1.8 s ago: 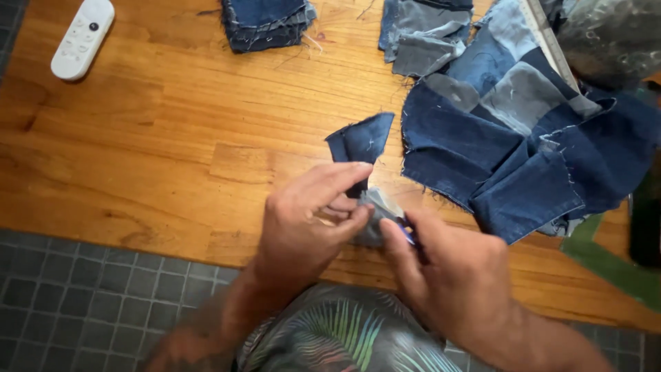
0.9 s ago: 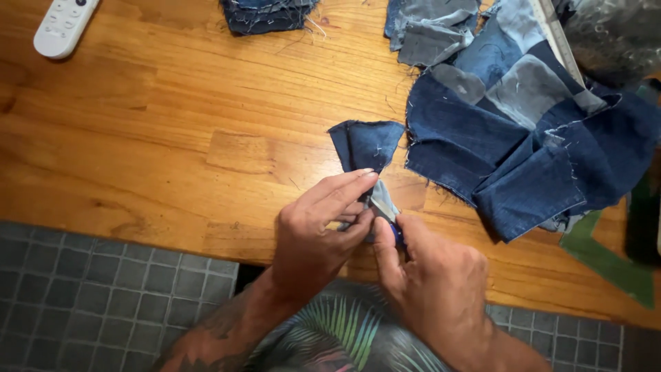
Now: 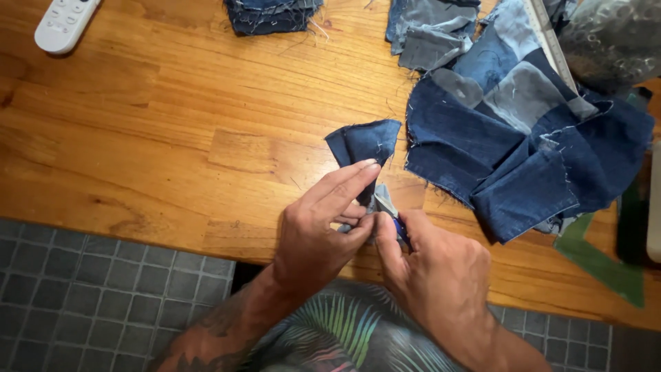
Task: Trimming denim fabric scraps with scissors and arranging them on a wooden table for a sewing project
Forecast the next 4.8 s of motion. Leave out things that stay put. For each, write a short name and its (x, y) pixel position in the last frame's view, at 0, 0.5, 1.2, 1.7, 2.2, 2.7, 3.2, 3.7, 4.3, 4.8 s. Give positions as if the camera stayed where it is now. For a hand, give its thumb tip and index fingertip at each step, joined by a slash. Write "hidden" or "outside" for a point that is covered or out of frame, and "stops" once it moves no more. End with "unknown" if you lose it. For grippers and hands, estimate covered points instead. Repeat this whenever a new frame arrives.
blue-handled thread snips: (396, 220) (393, 217) (394, 221) (395, 219) (393, 216) (394, 215) (394, 213) (394, 212) (395, 211) (410, 203)
dark navy denim patch: (364, 146) (363, 145) (360, 144) (359, 143) (363, 142) (362, 139) (360, 138) (361, 136) (358, 133) (355, 134)
left hand: (368, 209)/(376, 171) (365, 208)/(376, 171) (367, 211)/(376, 167) (366, 209)/(375, 166) (367, 208)/(377, 167) (366, 211)/(377, 164) (369, 209)/(373, 161) (368, 210)/(375, 162) (375, 211)/(371, 158) (378, 217)/(367, 155)
right hand: (382, 220)/(401, 238) (380, 223)/(399, 239) (385, 226)/(396, 230) (385, 222)/(396, 234) (383, 219)/(395, 233) (385, 219)/(398, 230) (386, 216)/(398, 234) (384, 215)/(398, 224) (387, 213)/(399, 218) (392, 204)/(401, 185)

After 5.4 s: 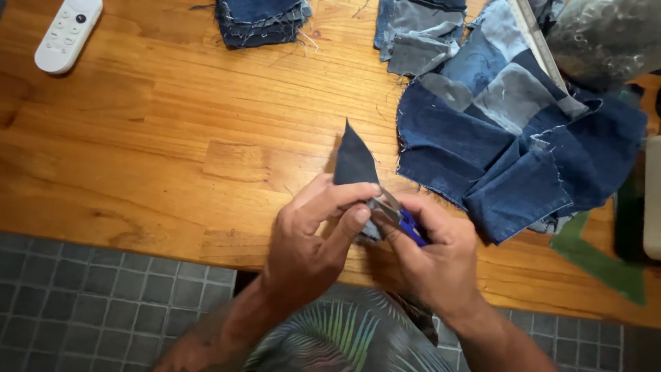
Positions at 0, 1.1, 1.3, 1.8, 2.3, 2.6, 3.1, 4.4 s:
blue-handled thread snips: (401, 218) (380, 220) (378, 218) (376, 217) (375, 214) (377, 217) (376, 215) (378, 212)
light blue denim patch: (370, 225) (354, 205) stops
left hand: (363, 207)/(376, 193) (354, 201)/(354, 175) (353, 200)/(355, 173) (352, 197)/(355, 175) (351, 200)/(358, 178) (352, 199)/(357, 176) (349, 198)/(357, 176) (353, 205)/(357, 171)
right hand: (378, 221)/(382, 203) (367, 223)/(380, 225) (365, 220)/(380, 218) (364, 221)/(375, 221) (365, 218)/(380, 235) (367, 220)/(379, 225) (366, 220)/(379, 224) (366, 214)/(381, 229)

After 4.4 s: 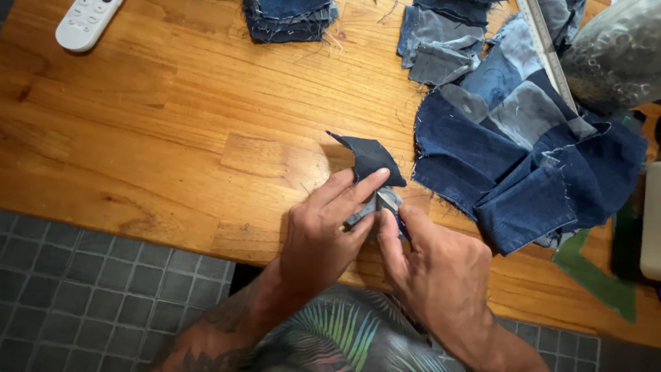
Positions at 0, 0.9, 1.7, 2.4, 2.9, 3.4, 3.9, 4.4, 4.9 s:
blue-handled thread snips: (397, 215) (399, 212) (399, 213) (399, 212) (400, 214) (400, 208) (400, 208) (401, 209) (439, 187)
dark navy denim patch: (372, 159) (366, 153) (366, 149) (366, 146) (362, 143) (364, 142) (364, 136) (361, 134) (368, 163)
light blue denim patch: (371, 206) (371, 207) (370, 207) (369, 209) (367, 209) (369, 208) (369, 210) (369, 210) (372, 240)
left hand: (372, 206)/(382, 174) (378, 210)/(381, 166) (378, 205)/(380, 164) (375, 203)/(380, 165) (379, 210)/(375, 161) (381, 208)/(379, 161) (381, 208)/(379, 159) (385, 206)/(373, 156) (370, 230)/(368, 159)
right hand: (385, 217)/(398, 232) (391, 216)/(396, 222) (389, 217)/(398, 221) (389, 212)/(396, 217) (388, 218)/(397, 212) (393, 209)/(400, 225) (391, 208)/(396, 208) (390, 208)/(397, 209) (400, 193)/(432, 206)

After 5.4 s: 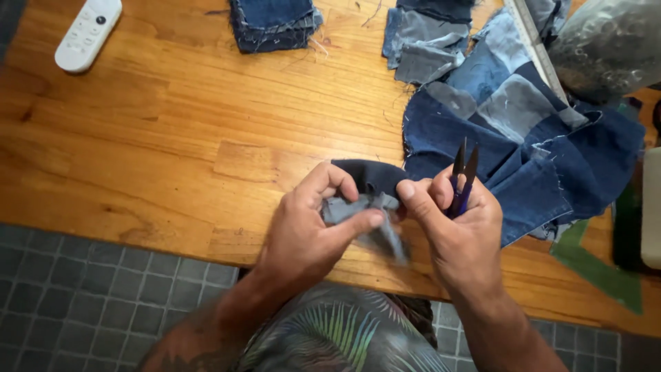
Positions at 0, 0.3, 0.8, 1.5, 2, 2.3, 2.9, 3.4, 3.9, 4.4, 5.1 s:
blue-handled thread snips: (462, 183) (471, 186) (471, 188) (453, 199) (460, 200) (462, 196) (479, 231) (480, 214) (436, 243) (429, 233) (428, 233)
dark navy denim patch: (373, 177) (381, 179) (388, 189) (394, 248) (399, 241) (405, 236) (408, 219) (402, 202) (390, 179) (396, 184) (394, 183)
light blue denim patch: (364, 217) (354, 222) (362, 227) (351, 233) (350, 233) (346, 231) (364, 235) (385, 248) (376, 235) (379, 244) (378, 243)
left hand: (382, 217)/(353, 204) (374, 217)/(374, 205) (378, 212)/(370, 209) (387, 237)/(387, 232) (387, 223)/(381, 227) (381, 234)/(382, 230) (388, 236)/(393, 204) (401, 245)/(414, 211) (396, 247)/(400, 202) (398, 257)/(403, 210) (399, 254)/(405, 210)
right hand: (404, 189)/(441, 208) (404, 201)/(450, 205) (404, 202)/(451, 210) (397, 218)/(442, 214) (404, 213)/(445, 215) (413, 202)/(448, 211) (432, 208)/(469, 236) (429, 203)/(473, 218) (426, 255)/(426, 218) (450, 231)/(434, 211) (436, 237)/(433, 214)

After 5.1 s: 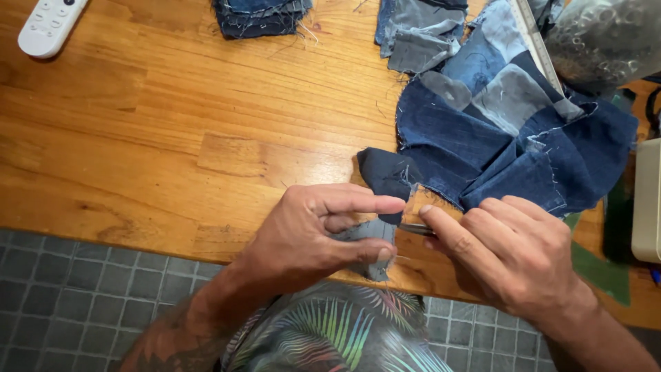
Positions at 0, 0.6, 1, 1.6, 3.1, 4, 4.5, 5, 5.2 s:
blue-handled thread snips: (421, 229) (420, 229) (421, 230) (425, 232) (423, 231) (422, 230) (414, 223) (464, 159) (458, 109)
dark navy denim patch: (386, 178) (388, 178) (390, 179) (392, 179) (395, 177) (394, 176) (392, 176) (382, 154) (379, 145)
light blue denim patch: (370, 240) (371, 240) (373, 241) (374, 242) (382, 243) (384, 242) (383, 240) (359, 250) (341, 222)
left hand: (392, 252)/(398, 205) (395, 252)/(401, 203) (395, 256)/(404, 206) (396, 257)/(405, 206) (404, 256)/(409, 203) (407, 255)/(410, 201) (406, 251)/(410, 199) (379, 220)/(397, 207) (371, 212)/(354, 206)
right hand: (430, 234)/(427, 210) (438, 229)/(426, 208) (439, 228)/(427, 208) (450, 236)/(433, 208) (433, 227)/(428, 204) (430, 224)/(423, 201) (427, 229)/(418, 204) (415, 173)/(456, 177) (397, 138)/(444, 133)

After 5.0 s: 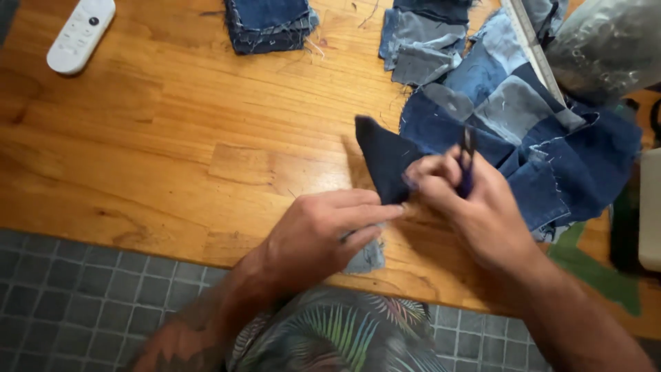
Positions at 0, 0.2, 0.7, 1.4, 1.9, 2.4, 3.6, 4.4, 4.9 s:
blue-handled thread snips: (466, 165) (459, 117) (433, 96) (403, 94) (468, 33) (360, 89) (358, 139) (346, 156) (357, 134)
dark navy denim patch: (386, 160) (384, 152) (323, 115) (305, 132) (247, 147) (272, 142) (253, 155) (267, 150) (265, 131)
light blue denim patch: (365, 254) (347, 227) stops
left hand: (384, 224)/(401, 211) (375, 217)/(359, 211) (315, 94)/(296, 108) (279, 93)/(279, 105) (227, 121)/(230, 125) (237, 125)/(246, 135) (223, 130)/(243, 137) (247, 142)/(274, 143) (283, 161)/(269, 105)
right hand: (418, 179)/(458, 182) (401, 145)/(446, 140) (387, 110)/(419, 105) (359, 108)/(395, 105) (415, 70)/(451, 60) (320, 126)/(303, 97) (308, 140)/(343, 146) (296, 139)/(339, 157) (295, 138)/(344, 138)

